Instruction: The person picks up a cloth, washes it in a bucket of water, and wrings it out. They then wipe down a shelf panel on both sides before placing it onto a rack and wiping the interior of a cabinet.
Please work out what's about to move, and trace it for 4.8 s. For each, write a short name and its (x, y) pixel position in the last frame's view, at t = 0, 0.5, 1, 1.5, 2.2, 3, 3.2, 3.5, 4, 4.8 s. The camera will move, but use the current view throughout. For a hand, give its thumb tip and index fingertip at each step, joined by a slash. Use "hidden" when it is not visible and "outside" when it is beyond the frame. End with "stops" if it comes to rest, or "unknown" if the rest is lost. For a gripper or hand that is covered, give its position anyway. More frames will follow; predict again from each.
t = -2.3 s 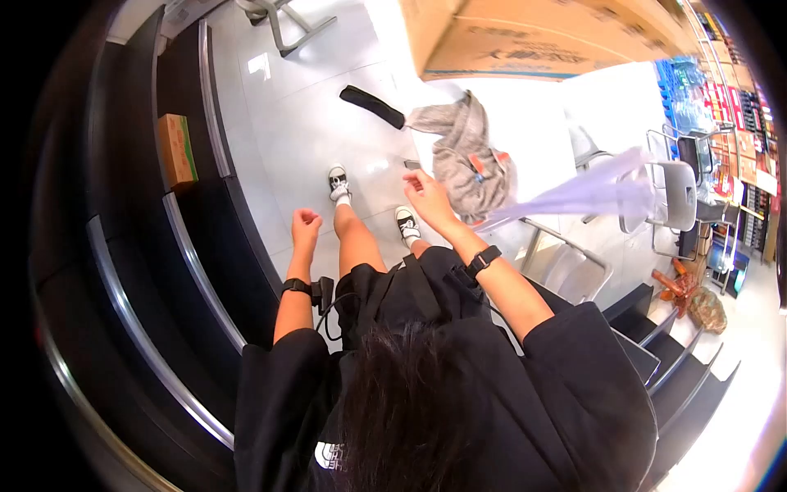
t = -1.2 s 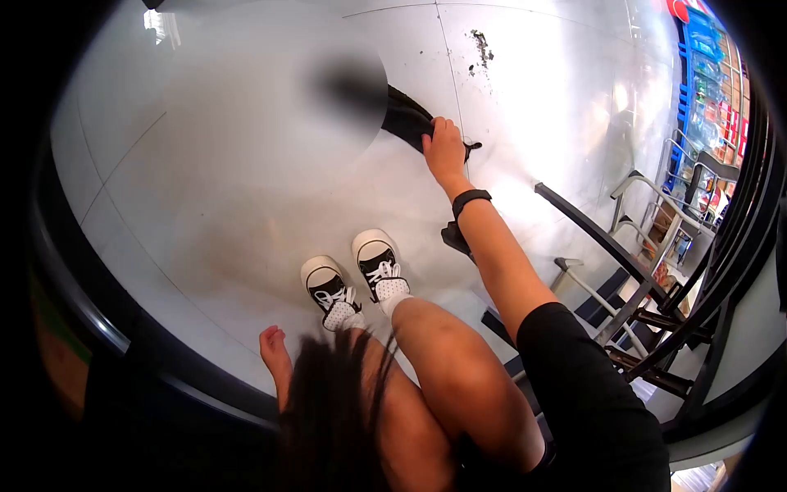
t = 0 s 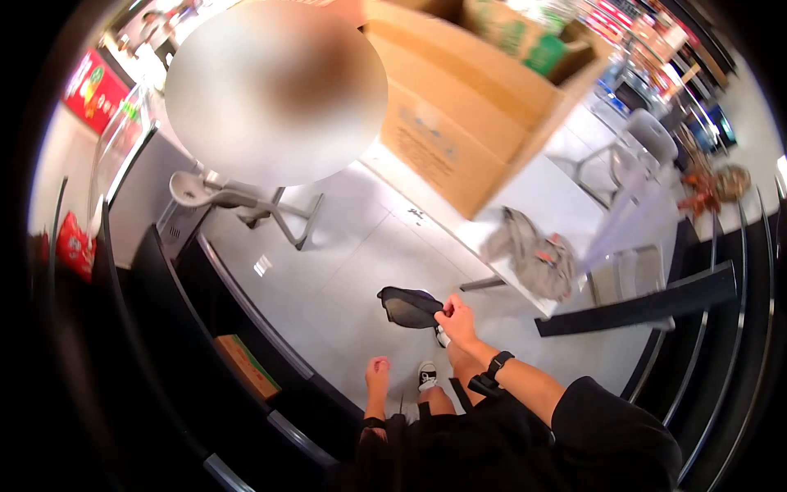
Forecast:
purple and dark gray cloth: (411, 307) (576, 421) (652, 442) (705, 387) (728, 278) (703, 156) (687, 129) (658, 93) (605, 35) outside
left hand: (380, 357)/(382, 355) (483, 366)/(483, 362) (623, 386)/(621, 384) (675, 329)/(672, 329) (664, 247)/(660, 255) (678, 133)/(676, 133) (672, 116)/(669, 116) (655, 98)/(653, 98) (598, 39)/(596, 35) outside
right hand: (440, 310)/(448, 308) (575, 424)/(581, 422) (649, 441)/(653, 439) (701, 396)/(703, 398) (724, 285)/(727, 285) (703, 157)/(704, 157) (687, 130)/(688, 129) (658, 91)/(658, 90) (606, 33)/(607, 32) outside

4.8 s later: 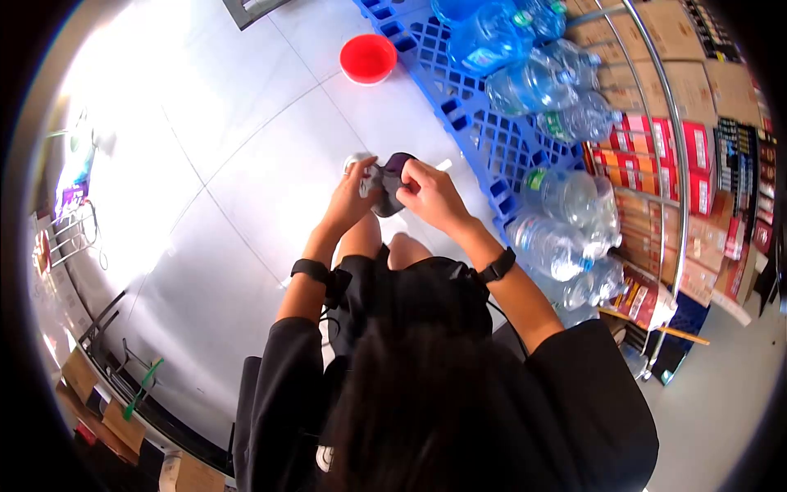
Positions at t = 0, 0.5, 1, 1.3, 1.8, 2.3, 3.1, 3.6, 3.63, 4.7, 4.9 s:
purple and dark gray cloth: (390, 183) (383, 49) (363, 65) (367, 77) stops
left hand: (382, 190)/(381, 159) (372, 65)/(367, 61) (362, 68)/(357, 71) (363, 78)/(357, 76) (361, 78)/(357, 78) (361, 70)/(359, 73) (360, 68)/(363, 74) stops
right hand: (403, 188)/(412, 181) (393, 50)/(397, 45) (371, 67)/(371, 63) (375, 79)/(375, 78) (372, 76)/(373, 76) (367, 72)/(368, 70) (373, 61)/(366, 66) (374, 66)/(371, 68) (373, 64)/(370, 67) (368, 69)/(369, 76) (369, 68)/(371, 70)

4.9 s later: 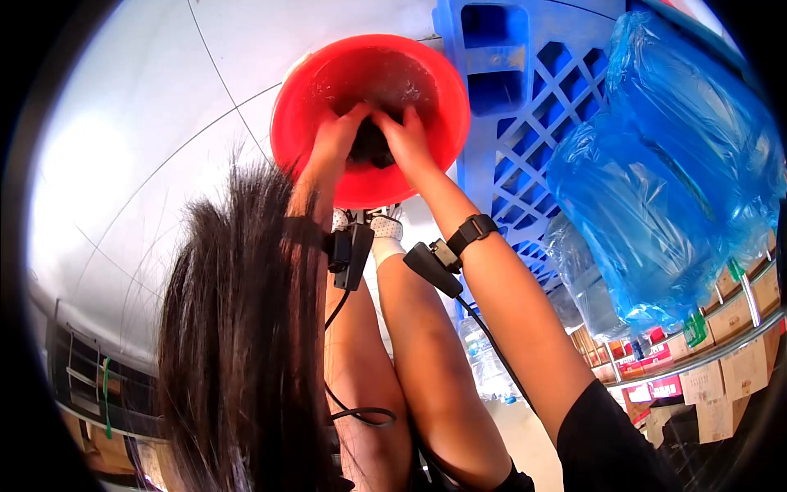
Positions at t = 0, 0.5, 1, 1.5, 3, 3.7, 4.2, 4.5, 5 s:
purple and dark gray cloth: (370, 140) (366, 134) (381, 137) (366, 130) (362, 112) (362, 105) (366, 111) (362, 109) (361, 105)
left hand: (360, 97)/(364, 108) (339, 124)/(336, 116) (366, 116)/(358, 110) (385, 95)/(379, 78) (355, 65)/(341, 59) (339, 64)/(343, 60) (344, 67)/(336, 59) (351, 66)/(350, 58) (348, 66)/(348, 59)
right hand: (378, 108)/(382, 98) (380, 119)/(395, 118) (380, 92)/(376, 94) (380, 75)/(385, 65) (357, 63)/(366, 44) (367, 62)/(372, 54) (363, 72)/(370, 61) (360, 68)/(363, 63) (368, 63)/(371, 55)

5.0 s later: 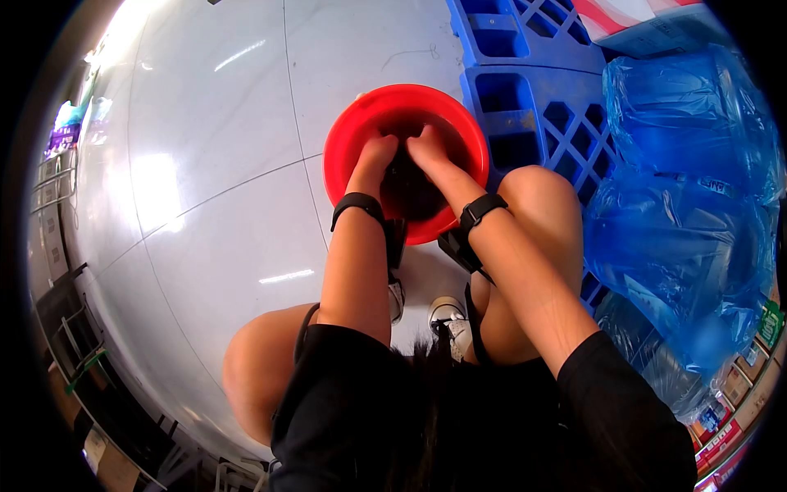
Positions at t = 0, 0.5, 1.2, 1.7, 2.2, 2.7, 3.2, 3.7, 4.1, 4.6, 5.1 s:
purple and dark gray cloth: (402, 170) (403, 164) (402, 149) (392, 147) (401, 154) (398, 162) (402, 162) (402, 165) (397, 156) (415, 148) (412, 158)
left hand: (394, 131)/(395, 132) (390, 130)/(392, 133) (394, 122)/(398, 122) (389, 128)/(383, 122) (395, 129)/(394, 123) (389, 135)/(391, 134) (393, 127)/(395, 126) (388, 118)/(391, 130) (386, 108)/(397, 117) (365, 129)/(378, 131) (383, 142)/(389, 149)
right hand: (409, 129)/(412, 127) (408, 128)/(416, 122) (421, 122)/(411, 124) (405, 165)/(394, 160) (412, 138)/(418, 132) (408, 143)/(418, 137) (407, 118)/(410, 114) (405, 119)/(404, 132) (408, 115)/(399, 131) (411, 121)/(412, 122) (419, 141)/(435, 123)

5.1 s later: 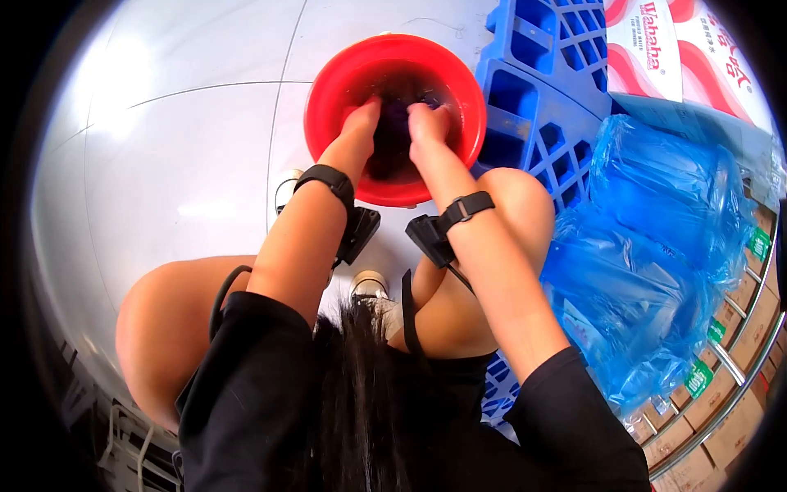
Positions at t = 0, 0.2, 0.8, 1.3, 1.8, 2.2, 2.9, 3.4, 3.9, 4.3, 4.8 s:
purple and dark gray cloth: (393, 119) (387, 123) (382, 133) (394, 123) (410, 110) (401, 114) (407, 108) (427, 109) (406, 108) (420, 94) (409, 102)
left hand: (371, 93)/(370, 103) (372, 83)/(372, 93) (375, 86)/(381, 98) (391, 62)/(400, 81) (385, 60)/(405, 74) (379, 70)/(398, 86) (391, 76)/(404, 91) (409, 53)/(415, 75) (390, 73)/(397, 86) (388, 75)/(390, 75) (396, 56)/(390, 66)
right hand: (410, 105)/(431, 95) (402, 96)/(412, 92) (390, 88)/(390, 92) (415, 81)/(408, 82) (431, 69)/(419, 75) (406, 89)/(427, 70) (433, 77)/(418, 86) (443, 66)/(427, 78) (427, 76)/(413, 95) (463, 83)/(442, 77) (440, 56)/(417, 57)

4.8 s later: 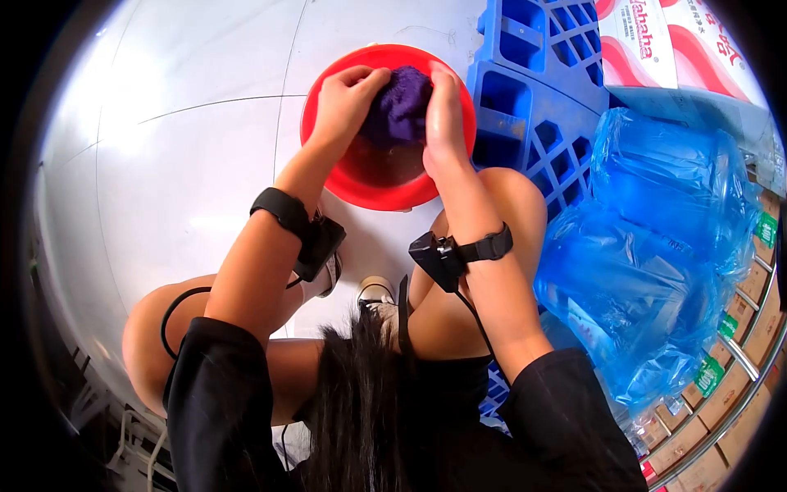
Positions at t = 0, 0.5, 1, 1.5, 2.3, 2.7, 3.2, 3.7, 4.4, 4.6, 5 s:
purple and dark gray cloth: (400, 107) (408, 97) (391, 102) (385, 103) (430, 94) (407, 121) (400, 114) (400, 114) (435, 92) (430, 96) (403, 126)
left hand: (384, 64)/(381, 74) (398, 72)/(387, 67) (368, 73)/(379, 82) (376, 73)/(393, 82) (397, 117)/(447, 70) (387, 128)/(393, 79) (403, 146)/(405, 134) (411, 146)/(415, 136) (399, 134)/(433, 55) (382, 111)/(443, 77) (375, 121)/(405, 69)
right hand: (424, 60)/(405, 64) (428, 79)/(418, 82) (419, 82)/(408, 92) (408, 75)/(406, 79) (442, 77)/(417, 71) (422, 91)/(413, 97) (419, 81)/(420, 91) (410, 82)/(409, 81) (435, 57)/(415, 63) (422, 69)/(399, 73) (416, 84)/(404, 100)

